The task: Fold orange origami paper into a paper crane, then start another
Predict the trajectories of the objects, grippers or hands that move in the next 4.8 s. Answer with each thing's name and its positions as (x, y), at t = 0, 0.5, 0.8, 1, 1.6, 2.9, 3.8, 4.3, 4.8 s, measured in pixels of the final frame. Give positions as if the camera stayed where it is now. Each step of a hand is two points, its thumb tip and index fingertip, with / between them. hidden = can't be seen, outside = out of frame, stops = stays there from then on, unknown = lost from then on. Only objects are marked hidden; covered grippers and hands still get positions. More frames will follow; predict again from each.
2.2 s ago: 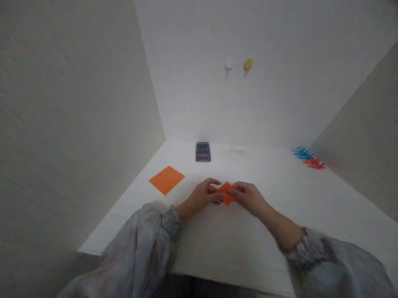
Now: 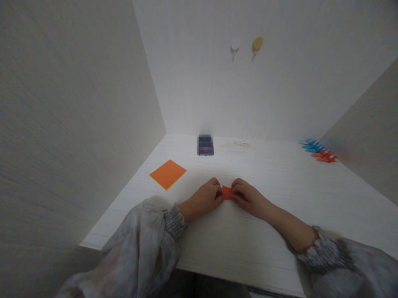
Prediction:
folded orange origami paper: (227, 193) (226, 193) (226, 193) (226, 194) (227, 193) (237, 205) (234, 203) stops
left hand: (223, 197)/(223, 200) (221, 196)/(224, 188) (221, 198)/(221, 182) (221, 197)/(218, 181) (221, 197)/(218, 181) (223, 194)/(225, 191) (225, 205)/(226, 202) stops
right hand: (233, 195)/(234, 199) (236, 195)/(233, 195) (238, 196)/(233, 195) (234, 196)/(231, 196) (232, 195)/(228, 192) (231, 197)/(233, 196) (235, 199)/(228, 200) (237, 201)/(226, 199) (237, 200)/(228, 196)

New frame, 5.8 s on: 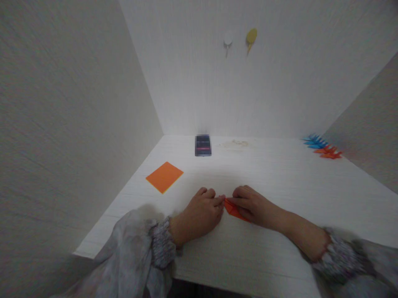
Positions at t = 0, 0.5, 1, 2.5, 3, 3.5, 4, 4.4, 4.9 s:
folded orange origami paper: (233, 209) (232, 209) (232, 209) (226, 204) (228, 203) (229, 204) (232, 208) (232, 209) (236, 210)
right hand: (236, 206)/(227, 204) (234, 207)/(226, 205) (235, 208)/(227, 204) (228, 208)/(222, 204) (230, 208)/(224, 206) (232, 209)/(226, 207) (238, 215)/(225, 208) (244, 218)/(229, 213) (247, 215)/(234, 209)

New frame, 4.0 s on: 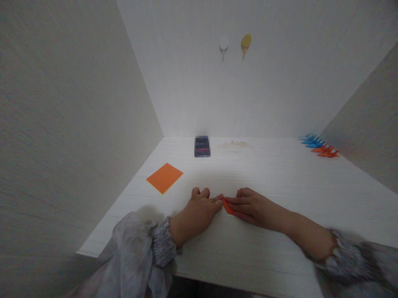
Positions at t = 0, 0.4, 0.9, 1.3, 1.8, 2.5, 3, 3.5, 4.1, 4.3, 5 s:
folded orange origami paper: (229, 207) (230, 208) (233, 209) (232, 208) (233, 206) (234, 202) (232, 195) (231, 195) (232, 198) (232, 198) (230, 201)
left hand: (218, 207)/(221, 207) (217, 208)/(220, 208) (226, 215)/(229, 207) (225, 216)/(229, 208) (228, 217)/(229, 207) (236, 222)/(238, 212) (234, 216)/(236, 208) (233, 213)/(235, 211) (234, 219)/(238, 213) (234, 216)/(237, 212) (226, 196)/(226, 192)
right hand: (235, 213)/(223, 207) (241, 216)/(227, 211) (243, 213)/(232, 207) (240, 215)/(231, 211) (240, 207)/(234, 204) (231, 193)/(232, 196) (230, 194)/(229, 192) (233, 194)/(232, 188) (233, 195)/(233, 190) (235, 197)/(231, 187) (236, 196)/(231, 196)

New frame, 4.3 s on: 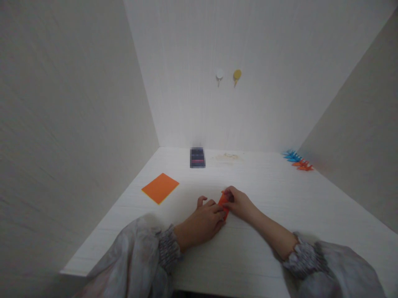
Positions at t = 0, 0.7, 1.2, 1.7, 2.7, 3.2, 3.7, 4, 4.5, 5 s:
left hand: (225, 221)/(228, 218) (219, 203)/(219, 200) (218, 208)/(216, 205) (216, 208)/(218, 206) (218, 209)/(219, 206) (218, 209)/(217, 207) (218, 212)/(216, 211) (218, 211)/(217, 212) (215, 210)/(216, 211) (217, 218)/(221, 210)
right hand: (226, 205)/(223, 196) (227, 204)/(223, 204) (227, 205)/(225, 206) (227, 207)/(225, 210) (222, 207)/(223, 210) (223, 208)/(224, 211) (226, 210)/(222, 213) stops

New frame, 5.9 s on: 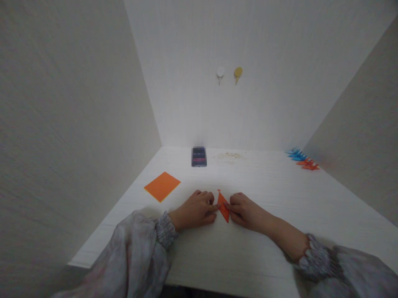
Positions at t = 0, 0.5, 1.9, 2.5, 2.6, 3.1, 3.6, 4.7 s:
left hand: (217, 216)/(222, 208) (219, 214)/(221, 207) (223, 219)/(228, 211) (216, 214)/(227, 211) (215, 213)/(227, 211) (219, 208)/(227, 208) (224, 209)/(226, 204) (228, 201)/(218, 188)
right hand: (229, 211)/(227, 214) (233, 211)/(230, 214) (231, 211)/(232, 215) (232, 210)/(233, 215) (232, 209)/(233, 215) (226, 211)/(228, 210) (228, 204)/(226, 206) (226, 193)/(230, 185)

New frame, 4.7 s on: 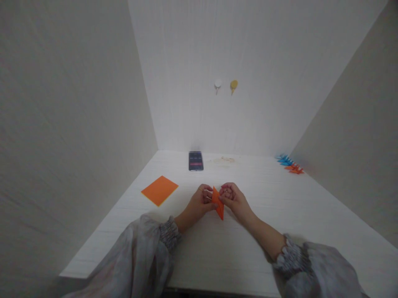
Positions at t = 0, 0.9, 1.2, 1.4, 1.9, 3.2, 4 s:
left hand: (221, 204)/(213, 192) (214, 197)/(214, 196) (216, 204)/(215, 197) (220, 211)/(217, 199) (221, 215)/(217, 206) (217, 203)/(211, 194) (218, 204)/(213, 195)
right hand: (219, 196)/(223, 189) (219, 200)/(219, 200) (221, 197)/(221, 193) stops

